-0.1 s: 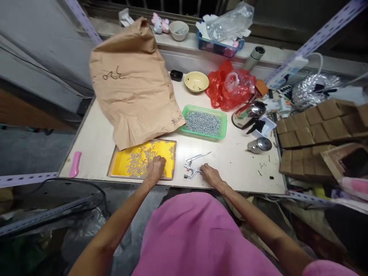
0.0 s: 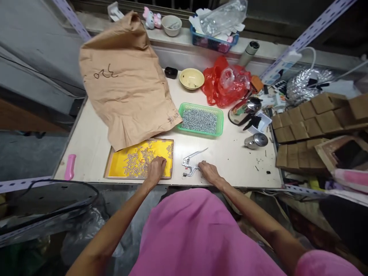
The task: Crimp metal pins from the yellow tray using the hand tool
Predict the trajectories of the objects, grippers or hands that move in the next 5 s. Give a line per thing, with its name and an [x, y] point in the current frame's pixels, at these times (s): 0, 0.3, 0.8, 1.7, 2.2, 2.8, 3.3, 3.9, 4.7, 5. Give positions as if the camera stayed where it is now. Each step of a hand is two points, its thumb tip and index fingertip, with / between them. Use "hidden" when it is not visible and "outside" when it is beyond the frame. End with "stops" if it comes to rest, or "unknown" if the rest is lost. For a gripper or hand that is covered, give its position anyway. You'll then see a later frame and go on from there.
silver metal crimping pliers: [190, 163] [194, 158] [195, 157] [196, 158] [196, 158] [197, 158] [197, 157] [196, 156] [198, 163] [198, 163]
left hand: [166, 162]/[165, 163] [190, 167]/[189, 168] [193, 167]/[191, 169] [194, 167]/[192, 169] [194, 167]/[193, 169] [193, 167]/[192, 169] [193, 167]/[192, 169] [198, 171]/[197, 173] [194, 169]/[192, 171] [193, 170]/[192, 172]
right hand: [201, 168]/[201, 168] [206, 159]/[204, 160] [208, 160]/[205, 160] stops

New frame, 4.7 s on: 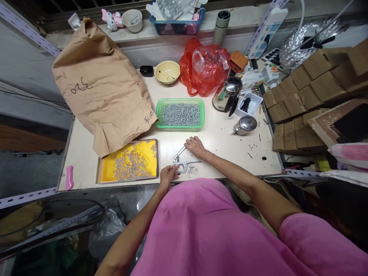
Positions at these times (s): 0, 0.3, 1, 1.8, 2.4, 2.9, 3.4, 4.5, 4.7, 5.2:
left hand: [177, 167]/[177, 169] [177, 168]/[177, 170] [179, 170]/[179, 172] [179, 172]/[179, 173] [181, 171]/[180, 173] [181, 171]/[180, 173] [181, 171]/[181, 174] [191, 176]/[192, 177] [190, 173]/[190, 174] [178, 172]/[178, 173]
right hand: [189, 145]/[188, 146] [190, 146]/[188, 147] [191, 147]/[189, 148] [193, 149]/[190, 149] [190, 169]/[190, 164] [193, 166]/[193, 166] [195, 166]/[193, 166] [191, 148]/[191, 148] [192, 150]/[191, 150] [195, 167]/[194, 166]

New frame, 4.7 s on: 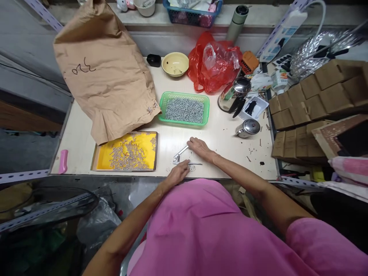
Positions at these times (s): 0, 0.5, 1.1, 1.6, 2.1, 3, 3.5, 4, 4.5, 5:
left hand: [187, 169]/[187, 170] [176, 167]/[175, 168] [177, 166]/[176, 168] [178, 167]/[177, 169] [178, 167]/[177, 168] [184, 165]/[182, 157] [191, 163]/[192, 153] [191, 156]/[191, 152] [191, 167]/[196, 162] [177, 162]/[174, 163]
right hand: [191, 147]/[191, 146] [193, 163]/[192, 162] [193, 163]/[192, 163] [194, 163]/[192, 162] [191, 167]/[189, 145] [191, 163]/[192, 152] [194, 163]/[195, 154] [194, 156]/[195, 152] [196, 143]/[197, 143] [198, 143]/[196, 144]

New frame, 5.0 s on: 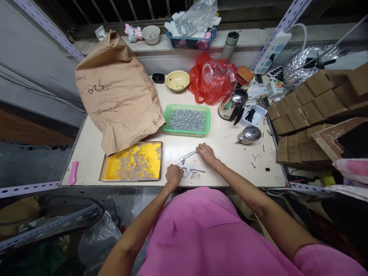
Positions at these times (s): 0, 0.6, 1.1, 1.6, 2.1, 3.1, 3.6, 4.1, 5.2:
small metal pin: hidden hidden hidden hidden [154, 163] [179, 170] stops
left hand: [182, 171]/[178, 172] [163, 139]/[162, 139] [155, 155]/[155, 158] [152, 160]/[152, 162] [156, 160]/[154, 162] [180, 169]/[178, 173] [181, 170]/[178, 174] [181, 171]/[179, 173] [180, 172]/[177, 176]
right hand: [202, 151]/[199, 152] [201, 152]/[198, 153] [202, 152]/[198, 153] [202, 152]/[198, 153] [173, 156]/[167, 152] [200, 171]/[198, 171] stops

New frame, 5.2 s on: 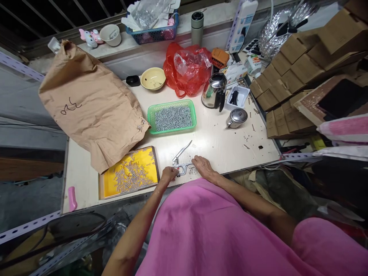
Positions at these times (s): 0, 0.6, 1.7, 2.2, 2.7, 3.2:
left hand: [178, 172]/[176, 176] [179, 173]/[176, 177] [187, 169]/[184, 155] [190, 165]/[187, 159] [189, 165]/[187, 158] [191, 171]/[193, 169]
right hand: [198, 163]/[195, 164] [192, 167]/[184, 147] [193, 166]/[189, 154] [194, 161]/[193, 159] [193, 162]/[193, 159] [195, 148]/[194, 149]

